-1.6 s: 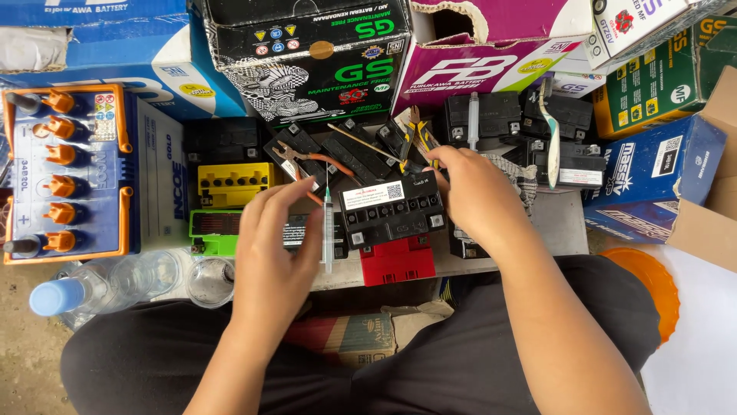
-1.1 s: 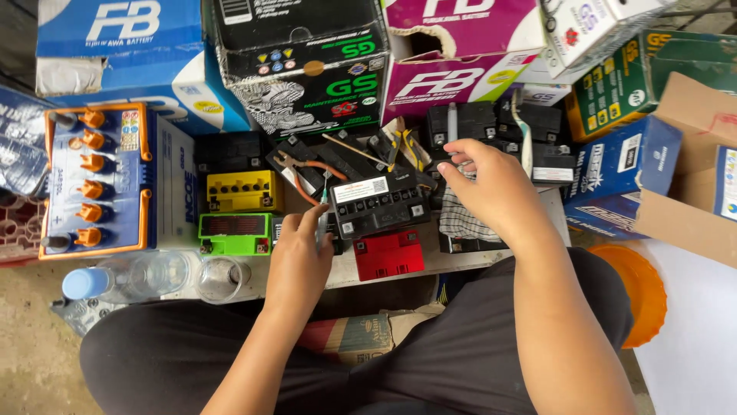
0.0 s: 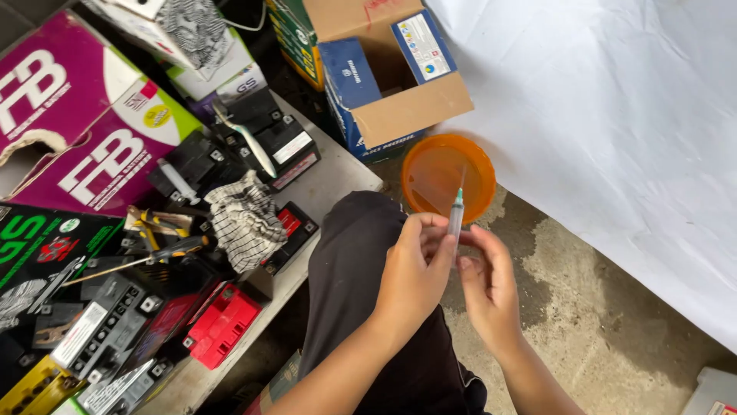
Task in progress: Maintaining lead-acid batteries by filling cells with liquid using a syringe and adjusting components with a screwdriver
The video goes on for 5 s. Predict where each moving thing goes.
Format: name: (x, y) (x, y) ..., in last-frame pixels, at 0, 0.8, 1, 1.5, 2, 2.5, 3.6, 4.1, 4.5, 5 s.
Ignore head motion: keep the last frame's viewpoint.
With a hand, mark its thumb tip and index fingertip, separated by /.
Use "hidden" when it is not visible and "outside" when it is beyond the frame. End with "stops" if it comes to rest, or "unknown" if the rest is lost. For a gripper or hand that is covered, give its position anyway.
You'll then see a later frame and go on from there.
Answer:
clear plastic syringe with green needle hub: (455, 224) (343, 260) (276, 298) outside (57, 244) (41, 246) (55, 274) (55, 289) (60, 289) (78, 269)
left hand: (451, 245)/(445, 229) (348, 292)/(351, 262) (262, 311)/(243, 293) (49, 376)/outside (176, 369)/(81, 340) (181, 362)/(96, 328) (181, 360)/(98, 324) (181, 358)/(95, 325) stops
right hand: (459, 263)/(469, 225) (378, 294)/(386, 274) (305, 312)/(302, 293) outside (45, 199)/(10, 195) (27, 211)/(14, 217) (44, 265)/(32, 257) (40, 286)/(39, 284) (43, 287)/(45, 285) (63, 253)/(66, 251)

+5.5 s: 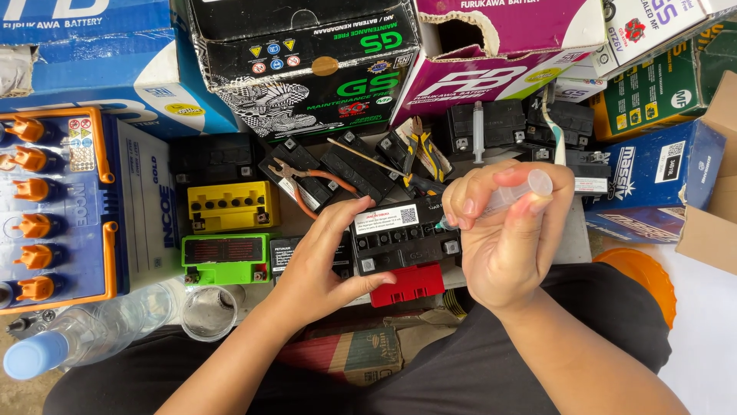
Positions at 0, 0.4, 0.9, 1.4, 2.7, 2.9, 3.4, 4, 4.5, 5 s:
clear plastic syringe with green needle hub: (497, 199) (493, 192) (492, 190) (493, 188) (478, 189) (477, 187) (477, 176) stops
left hand: (393, 283)/(368, 201) (393, 284)/(368, 201) (393, 284)/(367, 202) (391, 291)/(372, 200) (445, 226)/(443, 200) (442, 221)/(453, 195) (443, 216)/(448, 190) stops
right hand: (533, 200)/(512, 183) (526, 188)/(501, 171) (523, 185)/(498, 171) (527, 184)/(496, 173) (524, 176)/(497, 159) (517, 165)/(497, 152) (512, 147)/(492, 133) (510, 142)/(494, 126) stops

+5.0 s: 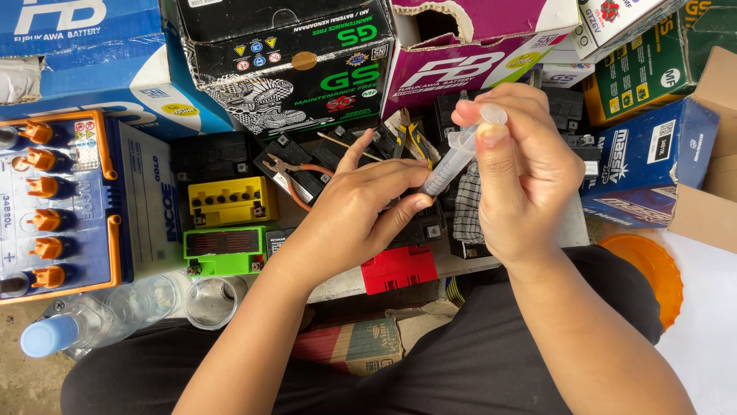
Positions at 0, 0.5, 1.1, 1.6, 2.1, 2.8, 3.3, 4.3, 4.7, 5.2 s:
right hand: (478, 127)/(463, 115) (481, 125)/(463, 111) (483, 123)/(465, 109) (482, 121)/(465, 106) (482, 119)/(464, 105) (481, 118)/(463, 104) (484, 117)/(465, 103) (488, 111)/(468, 99) (489, 112)/(469, 99) (495, 112)/(471, 99)

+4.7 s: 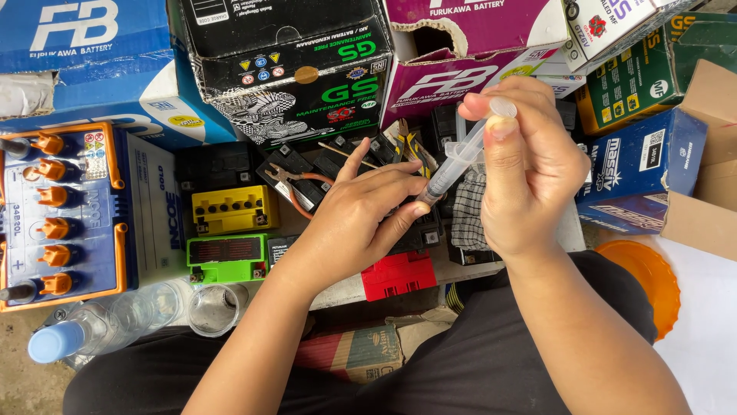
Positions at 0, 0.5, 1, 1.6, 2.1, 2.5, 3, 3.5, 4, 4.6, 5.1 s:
right hand: (487, 120)/(468, 108) (493, 120)/(470, 107) (494, 117)/(470, 105) (494, 115)/(470, 101) (496, 115)/(473, 100) (498, 112)/(475, 97) (503, 109)/(477, 95) (508, 109)/(481, 97) (509, 107)/(482, 94) stops

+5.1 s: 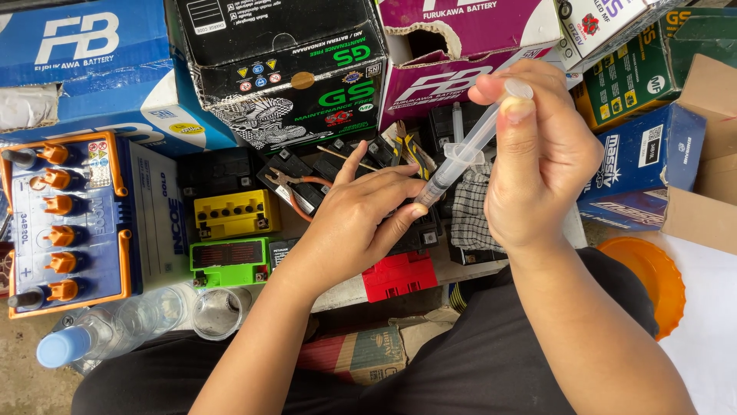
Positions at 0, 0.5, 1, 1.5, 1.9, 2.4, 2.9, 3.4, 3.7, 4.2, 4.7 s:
left hand: (423, 212)/(421, 194) (423, 212)/(421, 194) (422, 212)/(422, 195) (422, 209)/(421, 194) (435, 214)/(435, 183) (430, 214)/(428, 196) stops
right hand: (504, 104)/(478, 91) (508, 101)/(483, 87) (512, 99)/(482, 85) (517, 97)/(487, 83) (520, 101)/(486, 86) (515, 102)/(486, 91) (518, 100)/(488, 86) (522, 103)/(492, 85) (524, 104)/(492, 89) (525, 105)/(496, 91) (534, 105)/(503, 87)

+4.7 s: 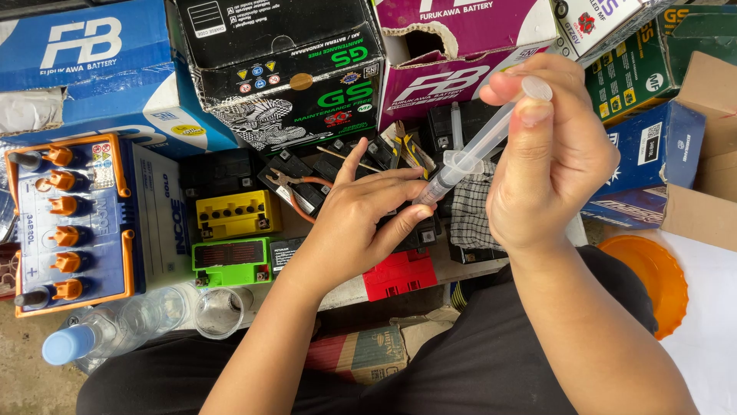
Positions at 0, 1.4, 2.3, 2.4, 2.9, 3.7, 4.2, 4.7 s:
right hand: (524, 104)/(493, 87) (533, 103)/(500, 93) (541, 101)/(506, 92) (541, 99)/(507, 90) (543, 97)/(511, 83) (547, 96)/(516, 80) (550, 99)/(520, 81) (447, 195)/(452, 121)

